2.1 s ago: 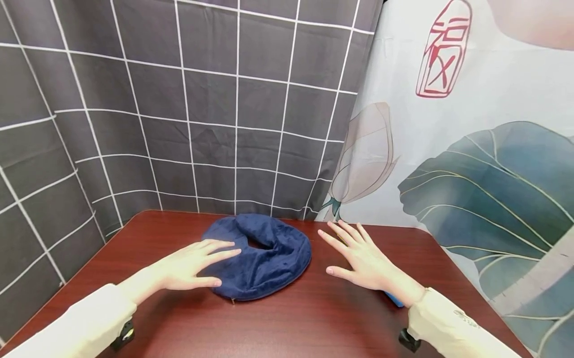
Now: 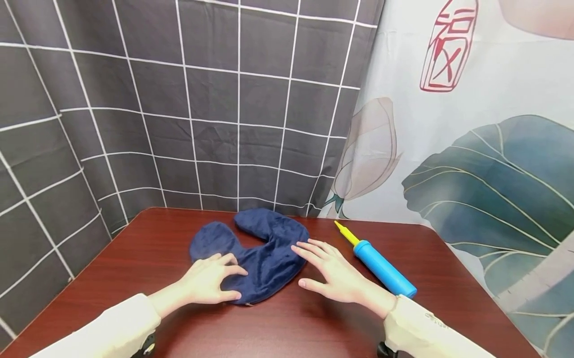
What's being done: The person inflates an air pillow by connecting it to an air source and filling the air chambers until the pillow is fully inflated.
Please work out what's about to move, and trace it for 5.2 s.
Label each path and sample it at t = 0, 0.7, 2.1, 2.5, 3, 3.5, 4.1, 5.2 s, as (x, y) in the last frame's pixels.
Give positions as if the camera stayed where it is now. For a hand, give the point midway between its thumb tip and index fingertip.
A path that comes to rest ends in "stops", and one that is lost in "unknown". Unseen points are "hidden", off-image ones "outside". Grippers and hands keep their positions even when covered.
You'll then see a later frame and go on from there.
left hand: (246, 288) (253, 289) (266, 281) (254, 287) (254, 294) (255, 297) stops
right hand: (299, 267) (296, 272) (284, 299) (283, 302) (282, 303) (281, 305) (279, 308) (299, 292)

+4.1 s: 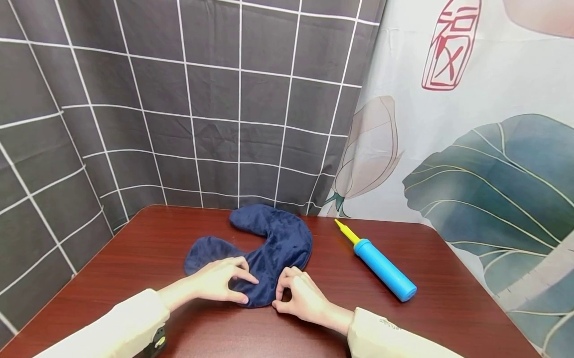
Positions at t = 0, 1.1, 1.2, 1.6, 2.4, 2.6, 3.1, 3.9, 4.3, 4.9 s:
left hand: (256, 295) (255, 297) (255, 297) (258, 290) (280, 292) (279, 293) (279, 295) (273, 304) (271, 307) (270, 309)
right hand: (279, 305) (299, 290) (301, 289) (300, 289) (294, 289) (295, 288) (302, 284) (318, 266) (319, 264) (317, 252)

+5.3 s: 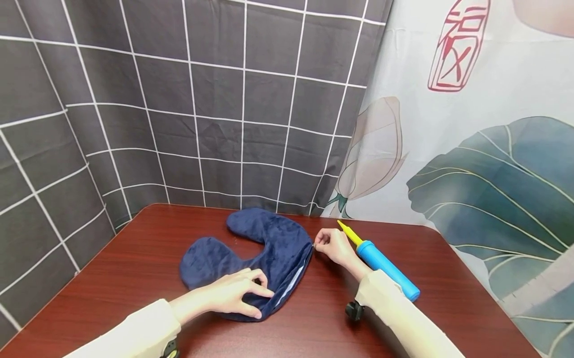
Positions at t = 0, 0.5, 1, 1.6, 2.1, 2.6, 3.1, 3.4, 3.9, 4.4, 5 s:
left hand: (270, 310) (270, 310) (266, 308) (245, 304) (280, 273) (280, 282) (279, 282) (280, 282) (279, 280) (278, 275) (277, 274)
right hand: (319, 246) (316, 240) (317, 242) (314, 249) (312, 249) (313, 247) (311, 245) (311, 245) (311, 246) (305, 257) (299, 261)

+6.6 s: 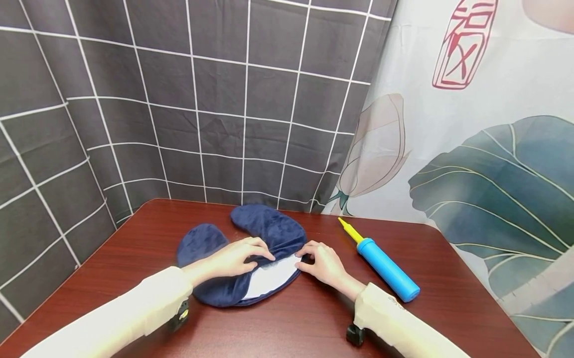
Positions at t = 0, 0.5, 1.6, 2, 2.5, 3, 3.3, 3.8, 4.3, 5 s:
right hand: (299, 263) (299, 263) (299, 259) (299, 254) (299, 253) (280, 255) stops

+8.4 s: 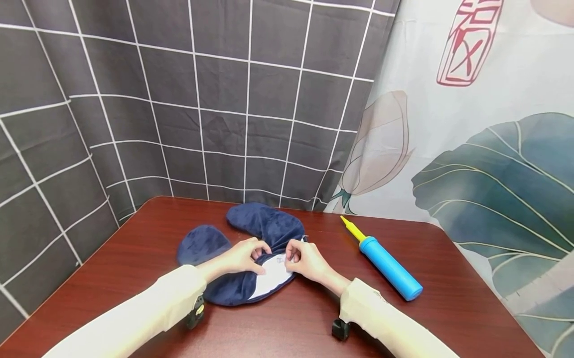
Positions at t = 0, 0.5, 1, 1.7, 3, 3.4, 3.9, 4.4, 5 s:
left hand: (270, 265) (270, 265) (274, 261) (282, 260) (283, 263) stops
right hand: (290, 262) (288, 262) (289, 262) (291, 258) (293, 262) (293, 263) (293, 263) (299, 256) (328, 239)

